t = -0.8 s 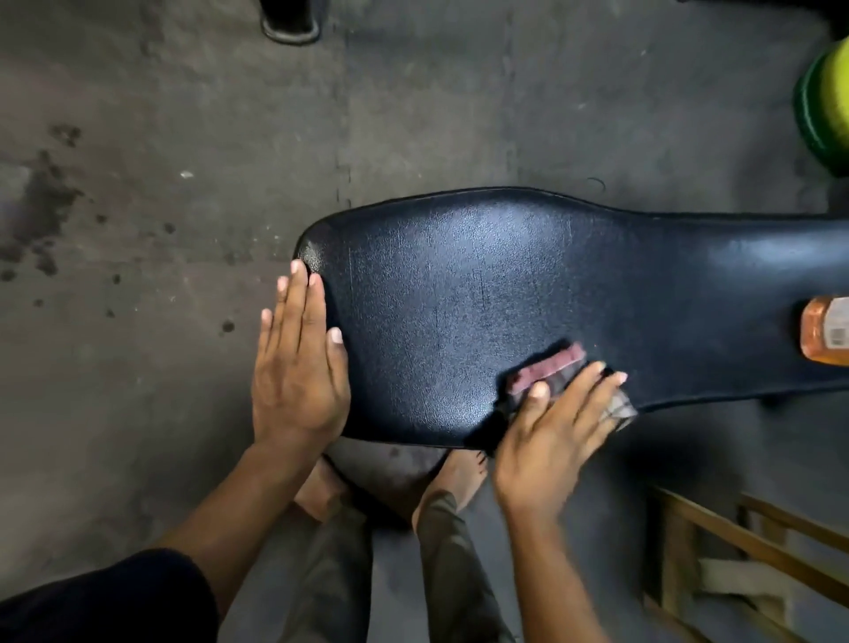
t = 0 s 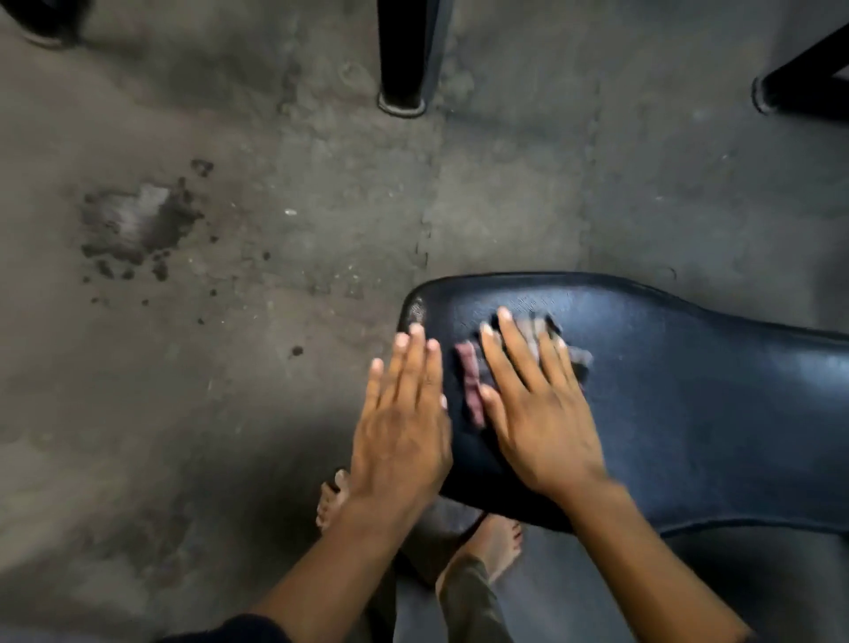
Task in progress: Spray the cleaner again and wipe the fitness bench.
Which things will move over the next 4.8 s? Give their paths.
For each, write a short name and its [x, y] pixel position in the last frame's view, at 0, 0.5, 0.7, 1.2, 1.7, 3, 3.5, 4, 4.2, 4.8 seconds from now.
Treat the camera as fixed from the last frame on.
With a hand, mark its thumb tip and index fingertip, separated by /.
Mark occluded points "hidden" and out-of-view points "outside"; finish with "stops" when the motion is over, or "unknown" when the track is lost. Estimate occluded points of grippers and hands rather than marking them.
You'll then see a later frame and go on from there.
checkered cleaning rag: [515, 367] [419, 329] [441, 352] [390, 407] [386, 416] [619, 484] [701, 549] outside outside outside
left hand: [434, 401]/[425, 344] [498, 532]/[480, 463] [518, 523]/[486, 460] [520, 499]/[488, 447] [512, 507]/[483, 445] [515, 531]/[503, 447] [618, 550]/[616, 451] outside outside outside
right hand: [489, 387]/[494, 332] [391, 372]/[376, 332] [438, 393]/[406, 356] [377, 458]/[367, 435] [366, 450]/[374, 425] [633, 512]/[617, 448] [732, 558]/[702, 501] outside outside outside

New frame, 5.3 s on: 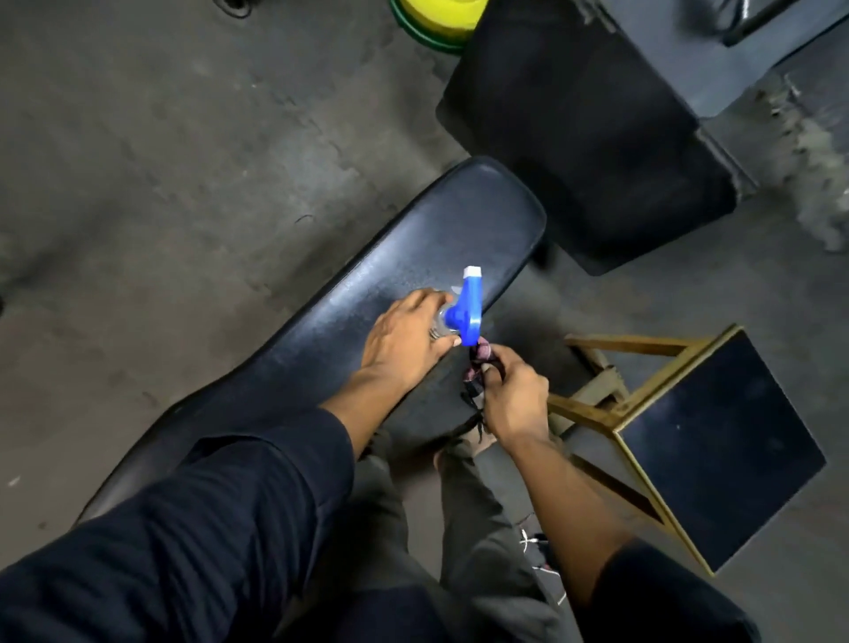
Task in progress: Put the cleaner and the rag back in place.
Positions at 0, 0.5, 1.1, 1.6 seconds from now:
checkered cleaning rag: [480, 378] [623, 405] [787, 499] [745, 481]
spray cleaner bottle with blue trigger: [451, 316] [543, 354] [711, 438] [719, 439]
left hand: [454, 339]/[448, 299] [600, 382]/[600, 340] [830, 501]/[848, 472] [830, 499]/[839, 477]
right hand: [495, 372]/[481, 348] [644, 414]/[632, 375] [802, 515]/[795, 483] [723, 516]/[732, 472]

